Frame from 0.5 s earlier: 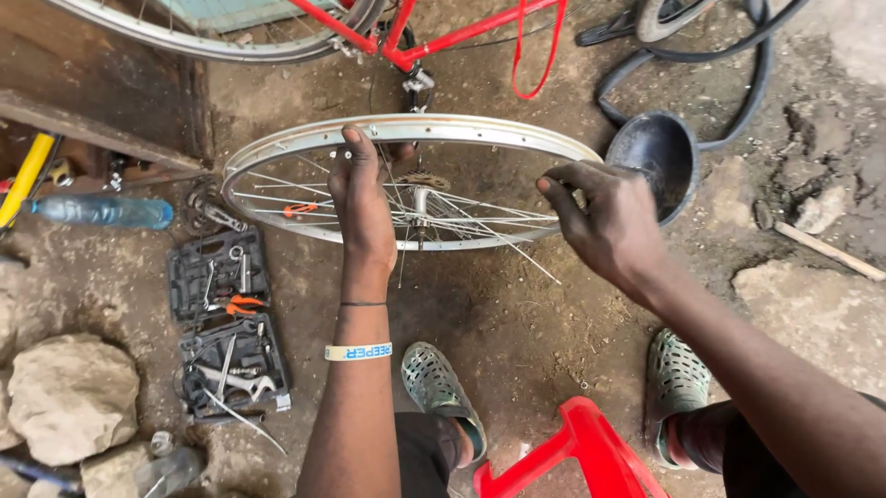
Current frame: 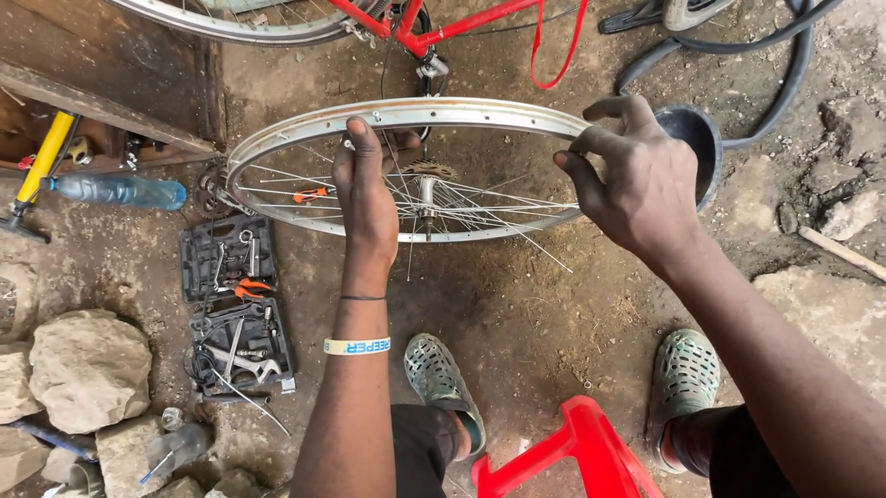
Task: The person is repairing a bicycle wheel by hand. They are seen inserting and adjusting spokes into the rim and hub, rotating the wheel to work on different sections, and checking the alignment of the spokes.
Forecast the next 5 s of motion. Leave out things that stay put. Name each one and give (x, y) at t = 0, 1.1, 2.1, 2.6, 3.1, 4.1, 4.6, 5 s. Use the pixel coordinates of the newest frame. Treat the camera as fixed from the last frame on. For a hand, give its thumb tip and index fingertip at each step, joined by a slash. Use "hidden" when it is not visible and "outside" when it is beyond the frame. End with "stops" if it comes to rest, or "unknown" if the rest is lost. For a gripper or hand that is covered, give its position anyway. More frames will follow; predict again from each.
silver spoked bicycle wheel: (424, 184) (500, 186) (524, 185) (527, 188) (532, 177) (470, 193) (531, 204) (486, 191)
left hand: (355, 127)/(396, 137) (362, 124)/(408, 142) (384, 115)/(427, 132) (388, 115)/(429, 133) (396, 123)/(437, 135) (364, 133)/(391, 121) (414, 145)/(450, 143) (392, 140)/(414, 135)
right hand: (555, 158)/(574, 153) (617, 100)/(640, 113) unknown

